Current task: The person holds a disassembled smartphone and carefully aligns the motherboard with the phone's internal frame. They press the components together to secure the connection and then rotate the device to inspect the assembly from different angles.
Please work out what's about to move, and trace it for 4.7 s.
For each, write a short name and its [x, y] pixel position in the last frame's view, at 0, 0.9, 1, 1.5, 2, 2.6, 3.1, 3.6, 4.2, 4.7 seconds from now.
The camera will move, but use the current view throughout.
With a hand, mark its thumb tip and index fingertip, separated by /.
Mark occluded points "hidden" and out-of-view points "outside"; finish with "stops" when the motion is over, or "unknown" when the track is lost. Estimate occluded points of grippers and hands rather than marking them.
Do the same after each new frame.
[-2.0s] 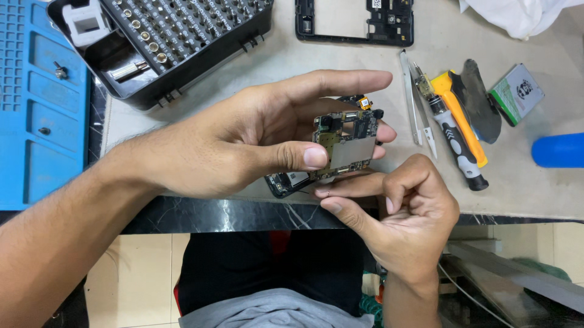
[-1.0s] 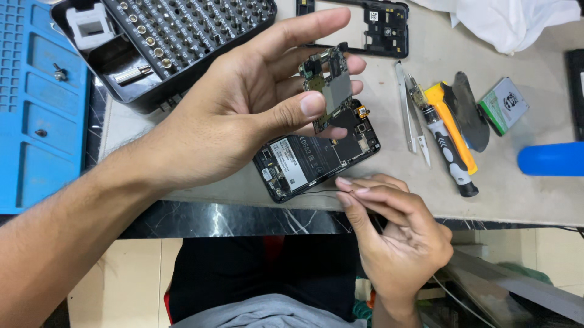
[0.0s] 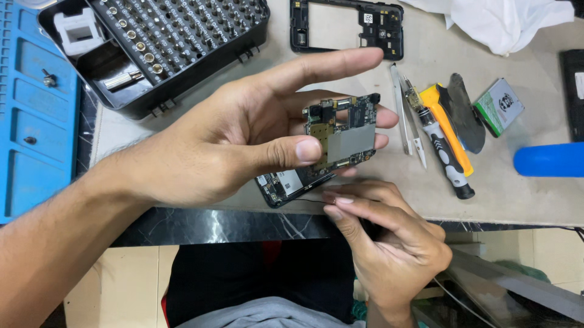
smartphone motherboard: [342, 137] [344, 153] [346, 153] [329, 147] [327, 142] [328, 139] [328, 139] [328, 137] [326, 131] [326, 128]
left hand: [320, 145]/[372, 59] [324, 169]/[377, 79] [322, 170]/[376, 81] [323, 186]/[361, 78] [326, 178]/[354, 83] [329, 176]/[353, 78] [328, 176]/[353, 79] [329, 174]/[351, 78] [333, 170]/[345, 69] [336, 168]/[343, 68]
right hand: [324, 201]/[337, 199] [330, 195]/[338, 204] [332, 195]/[338, 202] [324, 188]/[331, 193] [321, 185]/[329, 191] [325, 184]/[331, 188] [325, 185]/[330, 189] [327, 183]/[331, 189] [325, 174]/[333, 184] [331, 173]/[339, 178]

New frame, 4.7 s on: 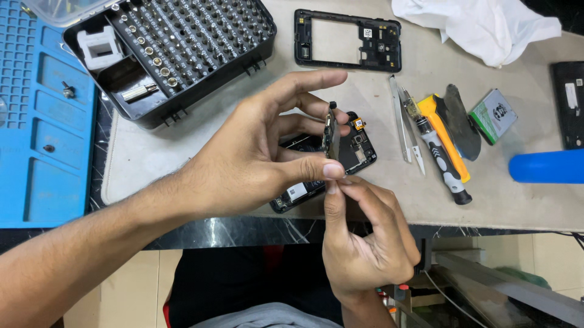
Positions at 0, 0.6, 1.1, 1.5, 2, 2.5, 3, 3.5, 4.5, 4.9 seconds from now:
smartphone motherboard: [331, 136] [335, 135] [336, 131] [311, 134] [287, 147] [284, 146] [297, 143] stops
thin black antenna cable: hidden hidden hidden [336, 172] [316, 176] [312, 180] [317, 168] [314, 163] hidden hidden
left hand: [341, 174]/[347, 80] [343, 175]/[347, 77] [340, 168]/[352, 79] [312, 156]/[317, 89] [295, 164]/[268, 93] [290, 162]/[291, 115] [295, 167]/[297, 113] [293, 164]/[307, 124] [298, 170]/[308, 131] [300, 170]/[310, 131]
right hand: [335, 178]/[343, 183] [339, 179]/[348, 185] [333, 176]/[344, 179] [333, 188]/[343, 181] [329, 172]/[327, 167] [327, 176]/[327, 172] [320, 168]/[326, 163] stops

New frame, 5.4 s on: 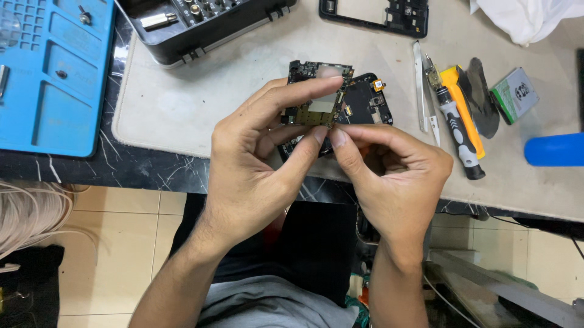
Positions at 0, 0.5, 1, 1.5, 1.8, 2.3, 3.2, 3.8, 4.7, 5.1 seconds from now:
smartphone motherboard: [317, 95] [318, 95] [317, 94] [320, 96] [319, 94] [320, 94] [315, 91] [325, 92] [318, 85] [306, 82]
left hand: [320, 126]/[335, 80] [317, 128]/[337, 84] [320, 126]/[336, 83] [327, 128]/[338, 85] [327, 128]/[337, 83] [324, 129]/[335, 82] [322, 126]/[328, 79] [326, 144]/[343, 76] [332, 130]/[338, 67] [324, 120]/[326, 63]
right hand: [335, 132]/[340, 127] [334, 132]/[339, 129] [335, 132]/[339, 130] [336, 133]/[339, 131] [336, 133]/[340, 131] [339, 132]/[342, 131] [360, 145]/[372, 105] [358, 145]/[383, 106] [387, 122]/[401, 106] [362, 121]/[368, 105]

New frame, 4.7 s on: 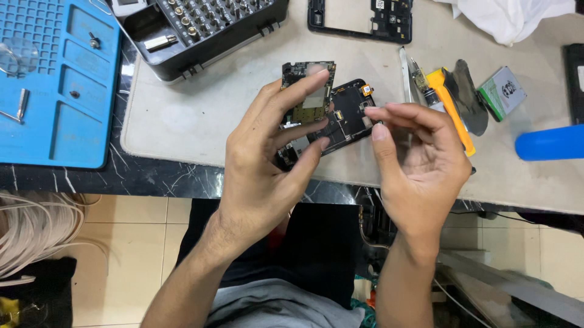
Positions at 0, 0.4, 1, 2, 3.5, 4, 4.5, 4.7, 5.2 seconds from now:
thin black antenna cable: hidden hidden [340, 124] [335, 137] hidden hidden hidden hidden [327, 134]
left hand: [322, 134]/[322, 76] [313, 126]/[311, 73] [321, 134]/[318, 75] [330, 137]/[320, 72] [306, 124]/[324, 81] [318, 132]/[328, 85] [323, 131]/[327, 88] [324, 133]/[322, 87] [323, 134]/[308, 84]
right hand: [375, 125]/[387, 109] [352, 125]/[357, 109] [348, 125]/[347, 108] [340, 139]/[358, 124] [330, 132]/[335, 137] stops

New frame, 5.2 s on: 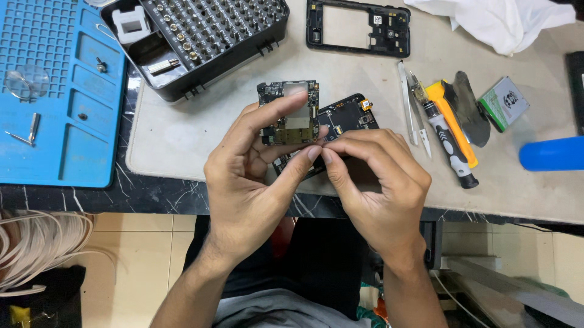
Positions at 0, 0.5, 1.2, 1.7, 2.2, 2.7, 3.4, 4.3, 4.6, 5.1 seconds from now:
smartphone motherboard: [288, 113] [288, 109] [292, 113] [295, 120] [296, 122] [296, 123] [296, 125] [302, 124] stops
left hand: [316, 148]/[300, 99] [312, 146]/[296, 94] [313, 150]/[301, 97] [298, 136]/[308, 105] [306, 148]/[311, 110] [308, 149]/[310, 111] [309, 148]/[310, 110] [315, 154]/[318, 111] stops
right hand: [324, 148]/[330, 146] [325, 152]/[322, 150] [324, 153]/[323, 158] [326, 153]/[328, 150] [323, 152]/[324, 151] [320, 153]/[322, 152] [320, 151]/[321, 151] [322, 157]/[330, 136] [323, 156]/[331, 141] [323, 157]/[330, 141]

